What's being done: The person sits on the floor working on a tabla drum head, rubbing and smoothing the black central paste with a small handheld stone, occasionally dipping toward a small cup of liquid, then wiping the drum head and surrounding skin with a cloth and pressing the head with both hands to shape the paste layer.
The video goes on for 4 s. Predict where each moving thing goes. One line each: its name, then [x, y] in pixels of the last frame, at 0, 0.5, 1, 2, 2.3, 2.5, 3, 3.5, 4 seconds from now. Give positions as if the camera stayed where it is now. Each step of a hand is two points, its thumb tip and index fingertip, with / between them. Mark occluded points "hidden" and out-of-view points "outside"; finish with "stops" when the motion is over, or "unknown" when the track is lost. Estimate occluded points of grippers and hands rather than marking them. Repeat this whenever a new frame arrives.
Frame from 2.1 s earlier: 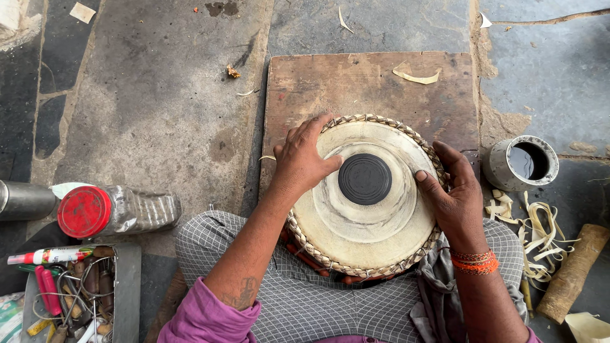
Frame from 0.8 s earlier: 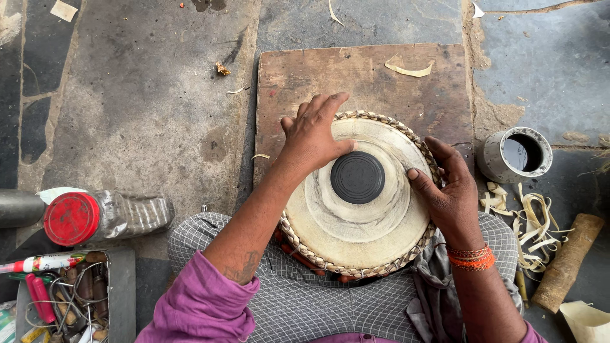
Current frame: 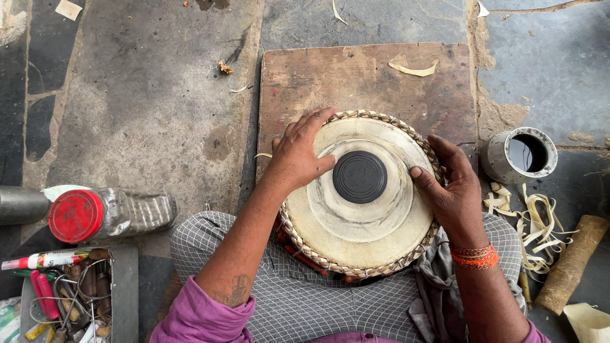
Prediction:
tabla drum with cream head and black center: [360, 194] [360, 196] [360, 196] [369, 201] [371, 208] [374, 210] [377, 207] stops
left hand: [332, 165]/[331, 109] [333, 164]/[332, 104] [335, 163]/[336, 103] [373, 145]/[378, 106] [361, 149]/[371, 117] [360, 146]/[369, 124] [362, 145]/[370, 122] stops
right hand: [411, 171]/[430, 138] [410, 173]/[429, 141] [410, 173]/[430, 141] [469, 149]/[467, 130] [398, 151]/[409, 119] [374, 158]/[369, 99] [379, 165]/[355, 96] [391, 165]/[369, 101] [400, 165]/[388, 99]

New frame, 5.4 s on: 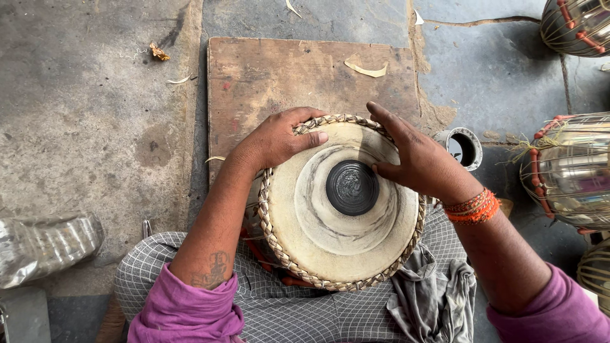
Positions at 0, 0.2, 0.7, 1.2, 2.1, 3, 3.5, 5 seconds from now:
left hand: [330, 137]/[325, 115] [323, 130]/[302, 122] [333, 132]/[333, 112] [332, 138]/[333, 113] [318, 129]/[315, 116] [328, 132]/[325, 117] stops
right hand: [374, 171]/[369, 103] [380, 176]/[385, 105] [344, 156]/[345, 78] [351, 161]/[334, 90] [356, 155]/[371, 83] [353, 161]/[341, 91] [366, 168]/[358, 98] [360, 165]/[357, 90]

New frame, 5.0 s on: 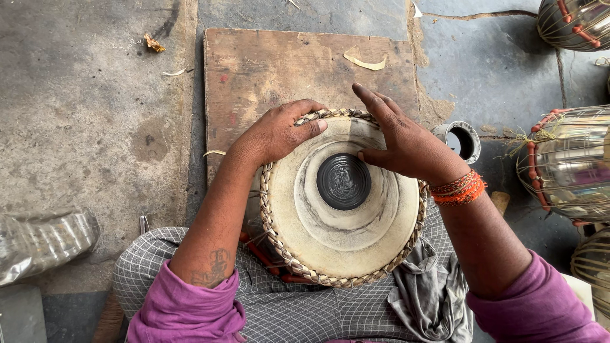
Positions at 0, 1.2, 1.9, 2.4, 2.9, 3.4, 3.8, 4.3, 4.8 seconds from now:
left hand: [329, 123]/[323, 107] [329, 122]/[321, 106] [328, 134]/[322, 108] [329, 135]/[319, 110] [331, 130]/[315, 105] [331, 120]/[315, 104] [313, 108]/[295, 108] [321, 113]/[316, 105] [321, 109]/[313, 105]
right hand: [359, 159]/[356, 83] [370, 170]/[365, 100] [344, 155]/[353, 81] [357, 169]/[360, 94] [365, 173]/[372, 103] [373, 177]/[387, 109] [368, 160]/[398, 91] [360, 167]/[374, 94] [367, 175]/[381, 106]

